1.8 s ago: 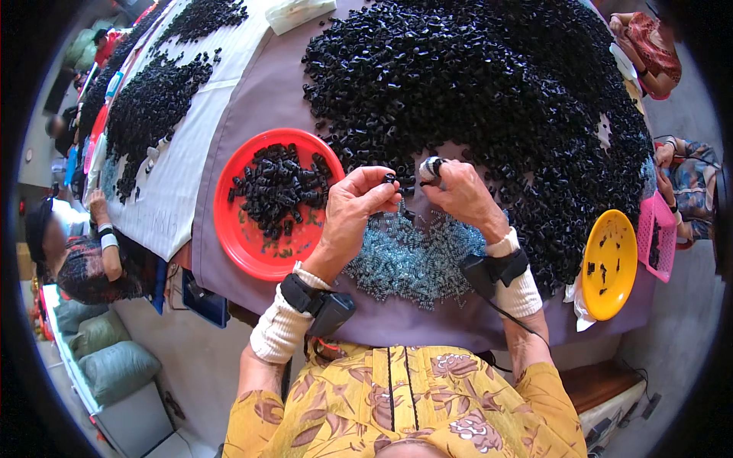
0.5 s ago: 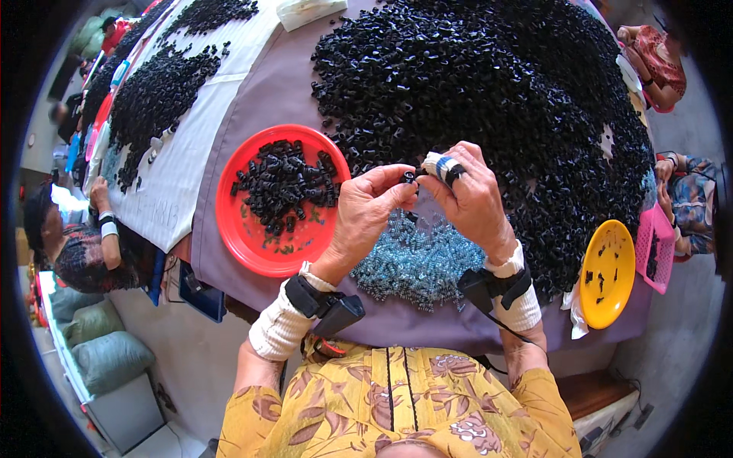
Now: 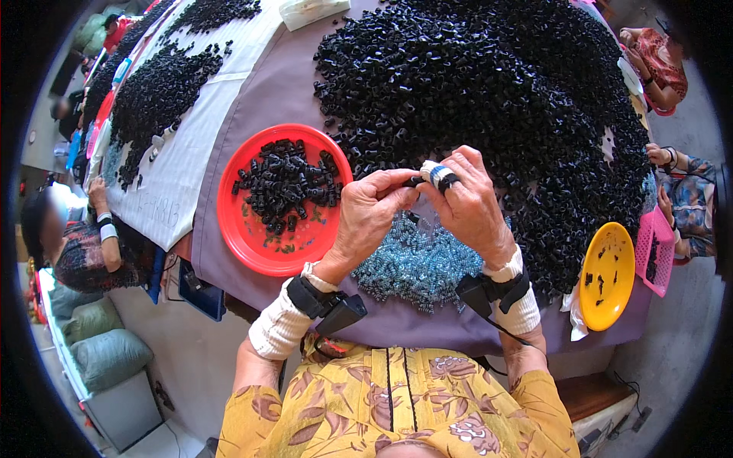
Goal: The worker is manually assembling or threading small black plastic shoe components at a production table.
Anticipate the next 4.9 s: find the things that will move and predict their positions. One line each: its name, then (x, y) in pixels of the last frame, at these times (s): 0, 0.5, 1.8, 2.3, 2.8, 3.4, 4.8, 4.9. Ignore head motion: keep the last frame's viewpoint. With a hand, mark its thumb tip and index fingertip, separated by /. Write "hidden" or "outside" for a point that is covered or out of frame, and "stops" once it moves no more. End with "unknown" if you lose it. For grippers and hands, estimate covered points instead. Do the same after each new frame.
small black plastic cap: hidden hidden hidden hidden hidden (388, 190) (415, 195) (415, 195)
left hand: (414, 190)/(414, 172) (409, 192)/(412, 176) (403, 185)/(415, 192) (393, 185)/(405, 192) (276, 188)/(293, 199) (379, 186)/(382, 183) (417, 203)/(416, 187) (416, 202)/(416, 187)
right hand: (423, 187)/(431, 177) (428, 190)/(433, 183) (409, 200)/(427, 195) (415, 194)/(427, 180) (425, 184)/(428, 185) (418, 195)/(427, 191) (426, 197)/(432, 191) (427, 196)/(433, 191)

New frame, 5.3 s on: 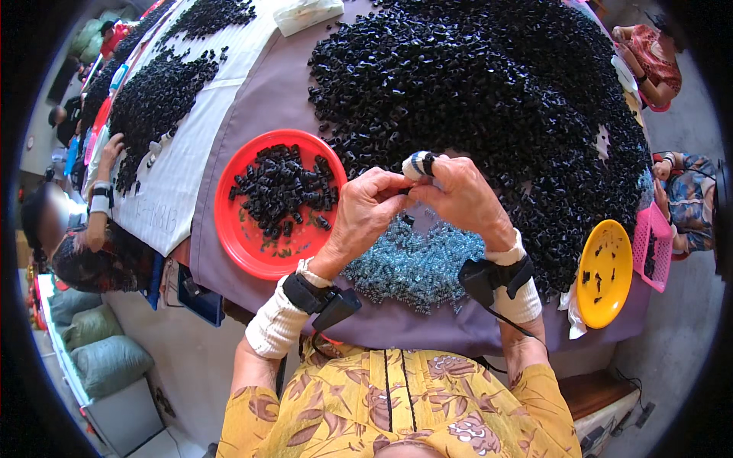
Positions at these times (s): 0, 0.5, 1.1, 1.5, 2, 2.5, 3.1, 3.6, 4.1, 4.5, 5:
small black plastic cap: (404, 191) (389, 181) (383, 185) (381, 188) (379, 187) (388, 188) (395, 186) (400, 181) (404, 184) stops
left hand: (407, 198)/(410, 185) (390, 190)/(392, 177) (384, 192)/(385, 182) (385, 194)/(383, 183) (382, 192)/(383, 185) (390, 194)/(391, 185) (399, 192)/(402, 184) (400, 186)/(402, 173) (406, 190)/(408, 176) (407, 193)/(411, 177) (405, 197)/(410, 181)
right hand: (413, 189)/(431, 185) (424, 194)/(433, 193) (422, 208)/(424, 206) (419, 209)/(428, 206) (441, 176)/(443, 177) (435, 180)/(435, 179) (411, 202)/(420, 193) (421, 186)/(425, 171) (421, 189)/(423, 178) (419, 192)/(426, 179) (423, 195)/(429, 187)

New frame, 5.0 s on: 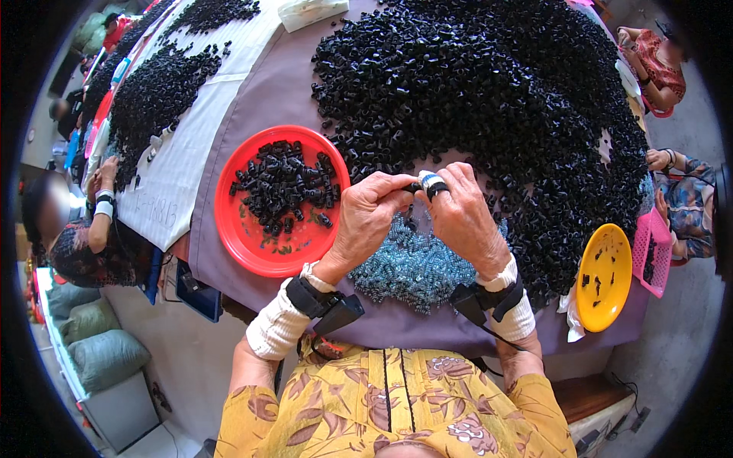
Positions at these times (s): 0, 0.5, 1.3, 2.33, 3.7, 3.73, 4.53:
left hand: (408, 196)/(414, 180) (401, 200)/(414, 185) (400, 198)/(411, 183) (403, 198)/(411, 190) (392, 186)/(408, 197) (394, 187)/(409, 197) (293, 187)/(310, 201)
right hand: (426, 195)/(432, 187) (431, 204)/(433, 200) (429, 203)/(428, 196) (414, 205)/(423, 199) (410, 205)/(425, 201) (409, 206)/(424, 202) (423, 223)/(428, 223)

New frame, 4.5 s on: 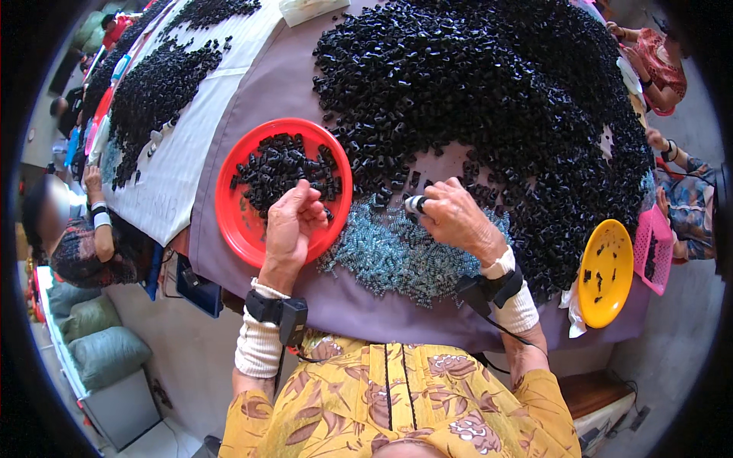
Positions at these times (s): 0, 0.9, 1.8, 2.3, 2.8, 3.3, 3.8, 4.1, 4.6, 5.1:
small black plastic cap: hidden (401, 181) (413, 193) (411, 186) (400, 176) (409, 182) stops
left hand: (294, 180)/(311, 194) (397, 186)/(398, 179) (412, 203)/(414, 186) (410, 195)/(415, 176) (397, 183)/(400, 170) (409, 189)/(411, 177) stops
right hand: (425, 216)/(430, 216) (430, 209)/(434, 208) (426, 195)/(429, 188) (419, 184)/(424, 172) (430, 186)/(434, 183) (423, 186)/(432, 174) (423, 191)/(431, 179) (426, 186)/(432, 178) (430, 193)/(433, 182) (430, 194)/(432, 187)

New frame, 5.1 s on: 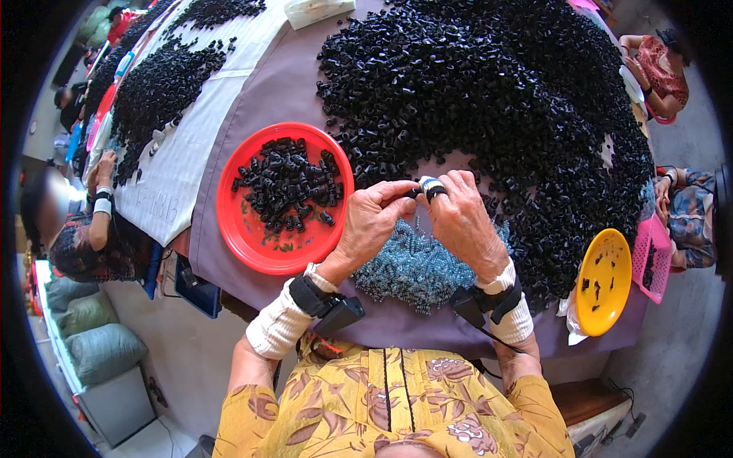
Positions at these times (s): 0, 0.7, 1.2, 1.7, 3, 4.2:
left hand: (411, 201)/(415, 186) (405, 207)/(412, 192) (409, 208)/(414, 198) (406, 194)/(420, 199) (411, 204)/(422, 215) (371, 178)/(378, 173)
right hand: (431, 202)/(433, 195) (426, 210)/(428, 203) (423, 213)/(427, 204) (410, 207)/(425, 195) (413, 217)/(430, 213) (414, 185)/(420, 177)

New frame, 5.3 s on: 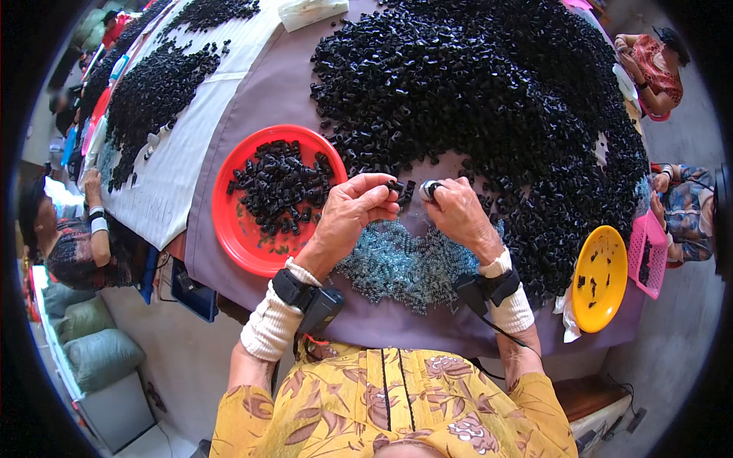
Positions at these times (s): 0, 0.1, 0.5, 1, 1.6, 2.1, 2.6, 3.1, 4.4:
small black plastic cap: hidden hidden (394, 191) (403, 197) (412, 205) (411, 207) (375, 181) (395, 184) (396, 180)
right hand: (429, 202)/(435, 203) (425, 210)/(429, 210) (418, 210)/(419, 211) (413, 199)/(419, 192) (416, 203)/(420, 194) (420, 199)/(420, 188) (421, 188)/(420, 188) (421, 191)/(429, 187) (414, 197)/(416, 185)

